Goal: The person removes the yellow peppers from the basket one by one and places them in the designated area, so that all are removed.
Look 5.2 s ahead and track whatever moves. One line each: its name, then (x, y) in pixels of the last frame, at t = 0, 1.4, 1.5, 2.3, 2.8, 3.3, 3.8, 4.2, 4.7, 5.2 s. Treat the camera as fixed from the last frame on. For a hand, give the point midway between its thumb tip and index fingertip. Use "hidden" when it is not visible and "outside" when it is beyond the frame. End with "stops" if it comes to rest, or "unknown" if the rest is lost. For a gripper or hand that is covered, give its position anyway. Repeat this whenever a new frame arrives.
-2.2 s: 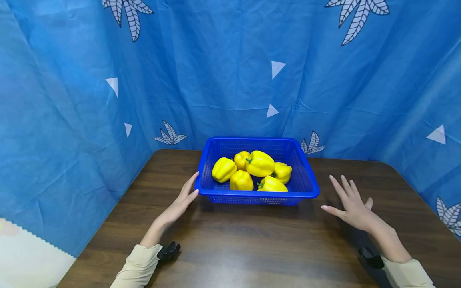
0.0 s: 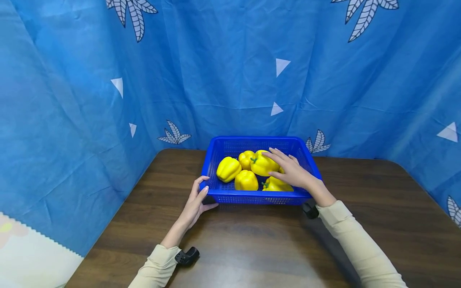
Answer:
yellow bell pepper: (264, 163) (267, 162) (268, 161) (285, 157) (301, 152) (318, 151) (331, 152) (334, 156) (332, 163) (331, 168)
right hand: (266, 164) (267, 160) (267, 160) (289, 153) (308, 146) (329, 145) (342, 147) (346, 152) (344, 159) (342, 163)

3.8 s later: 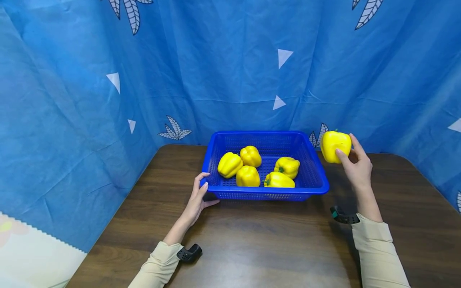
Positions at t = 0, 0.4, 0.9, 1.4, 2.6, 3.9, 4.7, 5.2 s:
yellow bell pepper: (336, 147) (339, 151) (336, 159) (335, 163) stops
right hand: (348, 141) (352, 147) (349, 154) (347, 158) (342, 161) (346, 161) (350, 154) (341, 147)

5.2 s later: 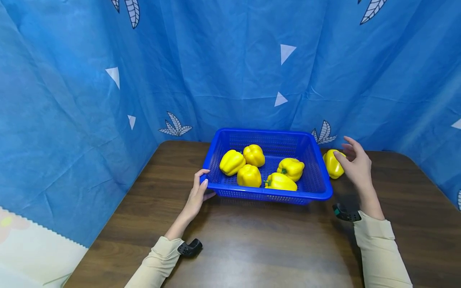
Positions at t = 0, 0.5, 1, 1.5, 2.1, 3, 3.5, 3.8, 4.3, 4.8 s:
yellow bell pepper: (281, 183) (281, 183) (281, 183) (281, 183) (280, 182) (278, 180) (278, 179) (278, 178) (279, 177) (281, 173)
right hand: (343, 144) (320, 148) (292, 167) (282, 176) (277, 184) (278, 180) (278, 176) (278, 175) (279, 174) (283, 169)

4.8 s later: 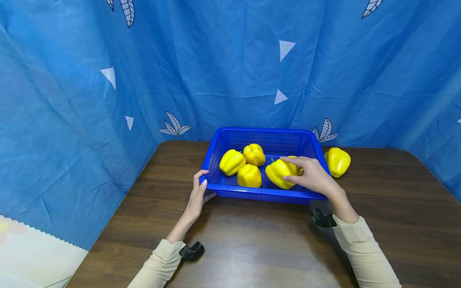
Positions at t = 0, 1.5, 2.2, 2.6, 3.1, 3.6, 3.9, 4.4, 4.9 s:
yellow bell pepper: (282, 173) (286, 154) (296, 150) (308, 146) (325, 142) (338, 141) (345, 142) (360, 144) (368, 150)
right hand: (283, 169) (295, 149) (307, 144) (320, 141) (339, 137) (351, 138) (359, 138) (377, 141) (385, 149)

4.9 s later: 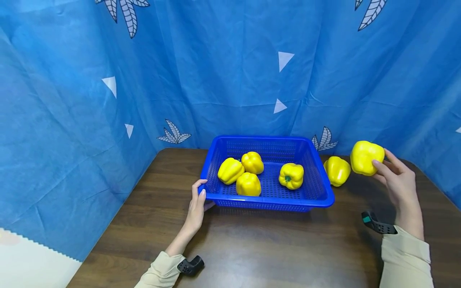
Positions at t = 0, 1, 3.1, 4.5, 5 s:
yellow bell pepper: (367, 158) (369, 173) (366, 176) hidden (363, 175)
right hand: (384, 157) (384, 172) (384, 174) unknown

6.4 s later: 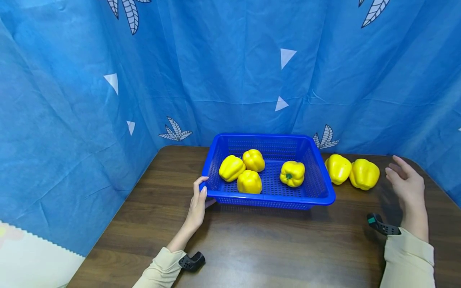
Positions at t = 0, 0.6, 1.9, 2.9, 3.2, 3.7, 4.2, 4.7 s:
right hand: (396, 162) (388, 154) (331, 149) (307, 160) (301, 165) (296, 172) (292, 174) (289, 176)

